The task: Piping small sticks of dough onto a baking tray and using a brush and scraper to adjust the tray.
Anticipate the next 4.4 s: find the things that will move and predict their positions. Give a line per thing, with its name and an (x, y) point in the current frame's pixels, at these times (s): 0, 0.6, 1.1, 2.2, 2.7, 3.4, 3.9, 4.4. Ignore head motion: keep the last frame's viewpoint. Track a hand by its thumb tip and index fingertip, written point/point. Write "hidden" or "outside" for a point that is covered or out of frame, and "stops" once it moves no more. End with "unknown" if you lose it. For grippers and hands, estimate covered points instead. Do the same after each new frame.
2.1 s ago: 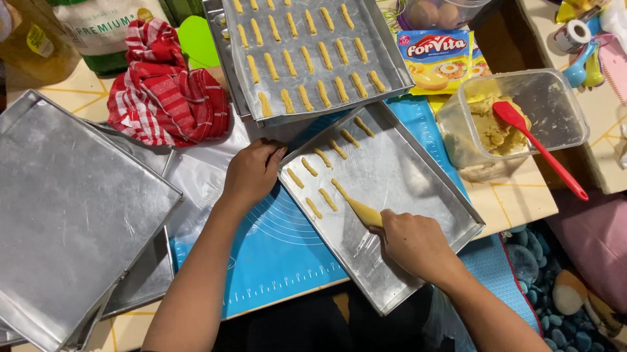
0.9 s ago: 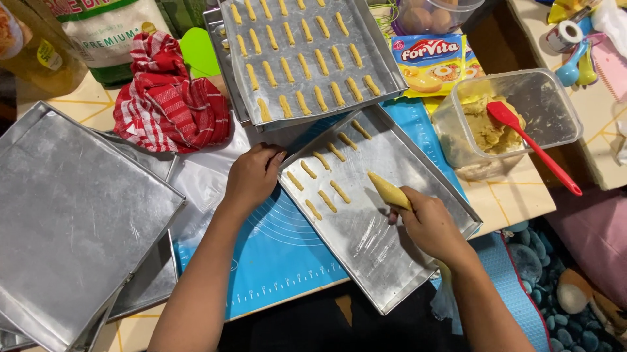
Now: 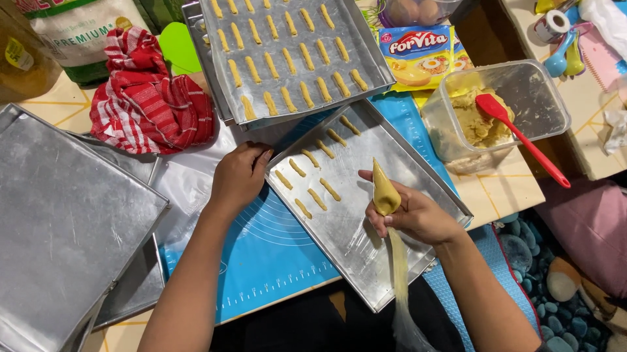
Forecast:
piping bag of yellow dough: (385, 195) (374, 185) (363, 187) (360, 185) (360, 185) (363, 188) (367, 190) (371, 196)
right hand: (381, 224)/(361, 172) (368, 197)/(363, 199) (364, 206)/(374, 195) (364, 198)/(377, 197) (368, 196)/(380, 196) (375, 198)/(378, 197) (377, 202)/(382, 202) (385, 206)/(390, 209)

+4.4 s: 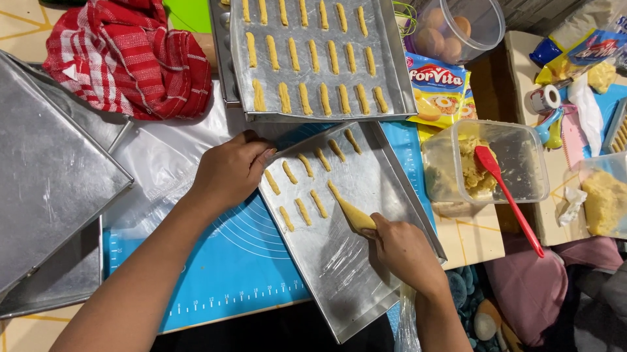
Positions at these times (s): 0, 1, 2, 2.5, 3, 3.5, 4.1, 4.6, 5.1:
piping bag of yellow dough: (358, 219) (364, 228) (383, 203) (364, 199) (359, 200) (358, 200) (359, 204) (363, 210) (365, 217)
left hand: (271, 151)/(270, 149) (269, 153)/(271, 150) (272, 150)/(271, 149) (263, 154)/(272, 148) (258, 152)/(269, 147) (263, 152)/(268, 147) stops
right hand: (371, 233)/(374, 236) (381, 241)/(383, 246) (391, 222)/(396, 220) (376, 218)/(378, 222) (368, 217)/(368, 218) (371, 215)/(368, 217) (374, 219)/(371, 224) (378, 225)/(375, 232) (383, 231)/(376, 235)

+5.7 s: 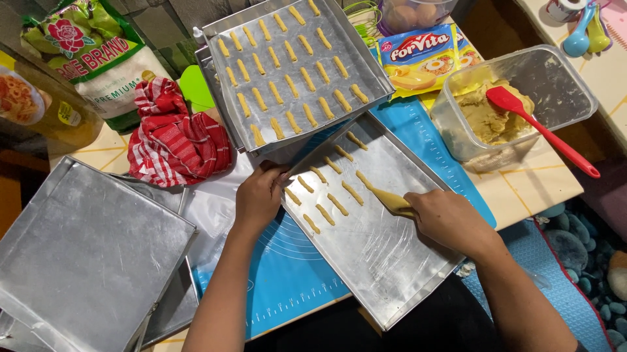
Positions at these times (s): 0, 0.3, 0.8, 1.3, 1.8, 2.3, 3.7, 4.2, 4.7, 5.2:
piping bag of yellow dough: (395, 203) (396, 204) (408, 207) (436, 198) (437, 212) (419, 213) (432, 231) (398, 283) (442, 239) (447, 207)
left hand: (283, 174)/(286, 170) (283, 175)/(286, 171) (282, 175)/(287, 170) (281, 176)/(284, 170) (282, 174)/(284, 170) (405, 287)/(389, 256) (387, 324)/(390, 348) (403, 329)/(403, 350) (402, 340)/outside (441, 327)/(429, 326)
right hand: (416, 211)/(411, 215) (415, 213)/(415, 217) (420, 210)/(427, 224) (429, 224)/(422, 216) (459, 242)/(408, 215) (416, 241)/(390, 222) (418, 261)/(427, 263) (409, 320)/(410, 341) (432, 269)/(445, 279) (447, 226)/(429, 213)

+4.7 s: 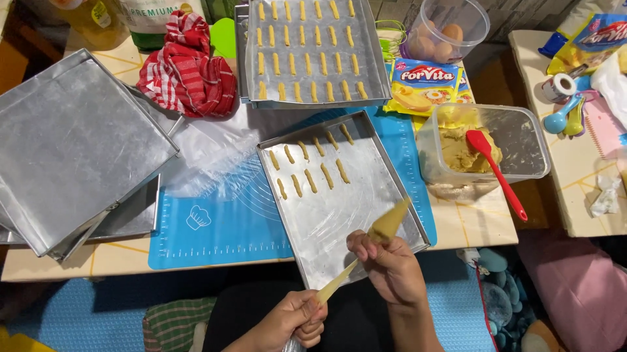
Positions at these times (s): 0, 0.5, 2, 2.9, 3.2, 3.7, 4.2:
piping bag of yellow dough: (385, 228) (398, 200) (356, 188) (354, 186) (354, 188) (355, 192) (356, 196)
metal baking tray partly filled with dough sticks: (339, 194) (339, 194) (323, 217) stops
left hand: (322, 303)/(309, 320) (357, 295)/(348, 296) (286, 134)/(295, 135) stops
right hand: (367, 247)/(375, 258) (392, 216)/(382, 203) (351, 200)/(367, 207) (352, 197)/(366, 210) (353, 199)/(368, 211) (355, 203)/(369, 215) (356, 206)/(370, 219)

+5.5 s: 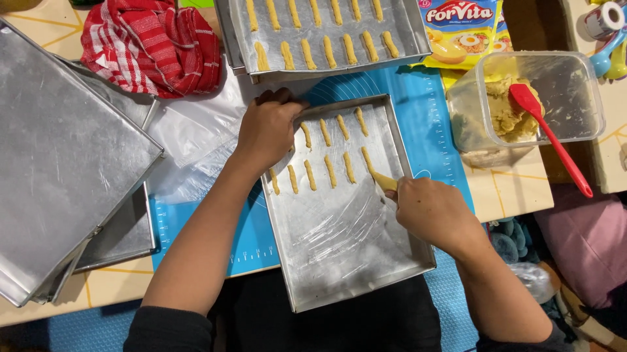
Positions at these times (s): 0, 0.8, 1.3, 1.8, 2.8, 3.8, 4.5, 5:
piping bag of yellow dough: (387, 183) (418, 177) (403, 170) (364, 215) (323, 230) (317, 227) (323, 236) (327, 242)
metal baking tray partly filled with dough sticks: (343, 199) (343, 200) (341, 201) (349, 192) (358, 176) stops
left hand: (297, 110)/(303, 114) (294, 112)/(303, 113) (298, 110)/(292, 110) (293, 110)/(293, 107) (275, 105)/(271, 102) (278, 105)/(282, 94) stops
right hand: (395, 194)/(410, 203) (415, 192)/(427, 201) (404, 178)/(412, 196) (365, 228)/(378, 232) (322, 241)/(340, 254) (317, 238)/(334, 251) (322, 246)/(338, 256) (326, 255)/(347, 264)

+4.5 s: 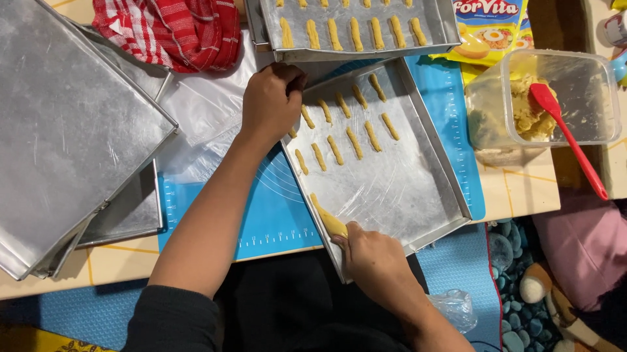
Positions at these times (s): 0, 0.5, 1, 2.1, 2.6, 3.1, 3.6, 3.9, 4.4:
piping bag of yellow dough: (334, 225) (338, 232) (338, 237) (423, 243) (430, 230) (431, 226) (473, 231) (484, 228) (521, 226)
red and white checked towel: (168, 28) (168, 28) (168, 28) outside outside outside (258, 120) (272, 144) (319, 181)
left hand: (298, 86)/(303, 79) (297, 86)/(303, 81) (297, 86)/(302, 80) (185, 49)/outside (173, 23)/outside (129, 8)/outside (202, 91)/(215, 83) (228, 130)/(238, 117) (288, 219)/(279, 177)
right hand: (333, 235)/(348, 245) (336, 244)/(356, 254) (339, 250)/(360, 257) (422, 250)/(416, 258) (427, 236)/(417, 244) (429, 234)/(418, 239) (473, 237)/(455, 241) (480, 234)/(468, 241) (519, 233)/(504, 223)

